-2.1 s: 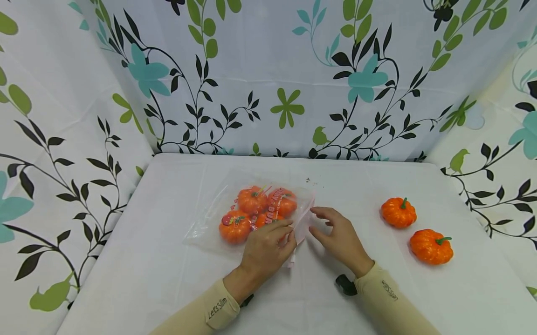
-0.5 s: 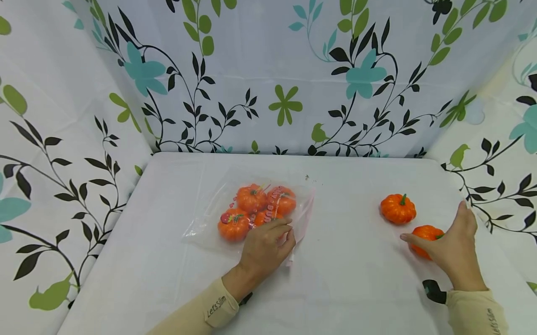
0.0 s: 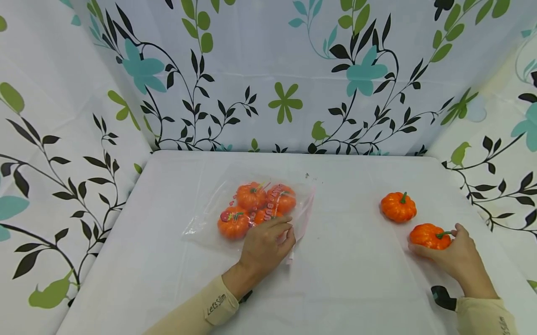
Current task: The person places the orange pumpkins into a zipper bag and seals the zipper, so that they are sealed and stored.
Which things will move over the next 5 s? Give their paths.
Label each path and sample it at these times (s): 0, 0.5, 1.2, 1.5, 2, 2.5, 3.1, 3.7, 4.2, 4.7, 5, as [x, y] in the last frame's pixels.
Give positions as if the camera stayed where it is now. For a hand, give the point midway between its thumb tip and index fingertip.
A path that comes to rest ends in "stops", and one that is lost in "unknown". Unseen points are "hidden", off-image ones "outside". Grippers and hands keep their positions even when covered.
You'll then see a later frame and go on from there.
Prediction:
small orange pumpkin: [429, 239] [430, 240] [422, 239] [405, 238] [373, 232] [346, 230] [316, 229] [303, 227] [302, 228] stops
right hand: [432, 232] [430, 242] [421, 238] [403, 237] [370, 233] [341, 229] [313, 229] [299, 228] [295, 229] [292, 228] [298, 227]

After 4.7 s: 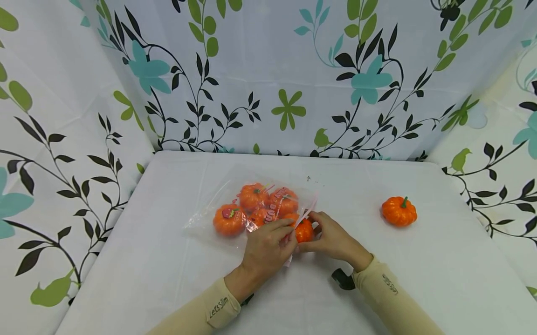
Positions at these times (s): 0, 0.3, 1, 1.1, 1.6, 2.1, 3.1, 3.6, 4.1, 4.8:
small orange pumpkin: [300, 229] [300, 229] [293, 232] [291, 233] [281, 231] hidden hidden hidden hidden hidden
right hand: [293, 230] [299, 229] [293, 233] [292, 233] [286, 229] [287, 227] [317, 225] [342, 213] [368, 198] [393, 202]

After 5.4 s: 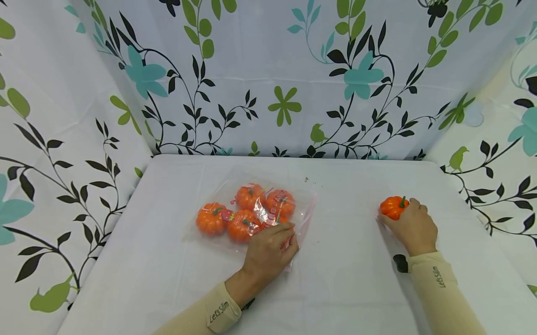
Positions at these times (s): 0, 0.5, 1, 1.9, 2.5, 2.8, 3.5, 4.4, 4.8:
small orange pumpkin: [395, 209] [395, 209] [390, 207] [359, 211] [331, 221] [322, 223] [311, 223] [308, 215] [306, 215]
right hand: [391, 211] [391, 212] [385, 209] [353, 210] [325, 220] [316, 222] [304, 223] [303, 214] [304, 215]

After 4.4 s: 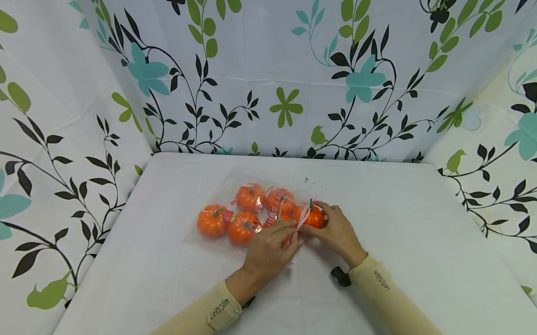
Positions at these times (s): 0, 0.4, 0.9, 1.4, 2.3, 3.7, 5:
clear plastic zipper bag: [252, 216] [251, 217] [251, 216] [251, 216] [247, 222] [245, 224] [243, 231]
small orange pumpkin: [309, 216] [307, 216] [309, 219] [310, 221] [298, 214] [294, 211] [284, 207]

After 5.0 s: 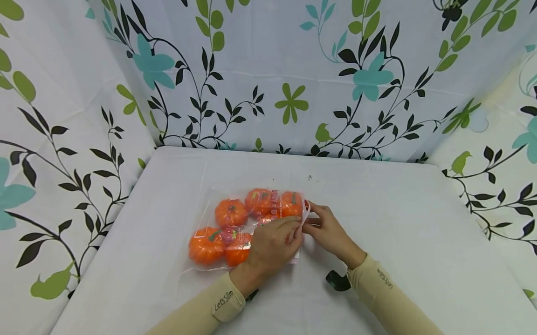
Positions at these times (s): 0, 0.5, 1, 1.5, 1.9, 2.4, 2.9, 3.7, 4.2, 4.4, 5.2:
clear plastic zipper bag: [247, 228] [246, 229] [246, 229] [245, 229] [246, 229] [246, 229] [246, 228] [247, 228] [252, 222] [257, 219] [256, 220]
left hand: [298, 227] [296, 226] [296, 227] [296, 227] [296, 229] [297, 229] [299, 230] [301, 231] [307, 232] [310, 232] [312, 244]
right hand: [297, 212] [298, 220] [287, 235] [291, 235] [295, 230] [298, 216] [297, 213] [299, 210] [311, 206] [316, 206] [325, 200]

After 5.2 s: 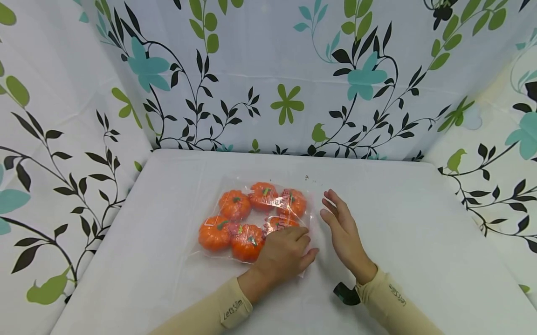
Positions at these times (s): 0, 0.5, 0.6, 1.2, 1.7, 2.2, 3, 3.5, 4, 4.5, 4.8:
left hand: [309, 243] [307, 224] [302, 225] [305, 262] [297, 268] [291, 269] [294, 268] [293, 268] [293, 268] stops
right hand: [321, 199] [313, 203] [312, 206] [304, 239] [307, 256] [299, 270] [299, 274] [299, 270] stops

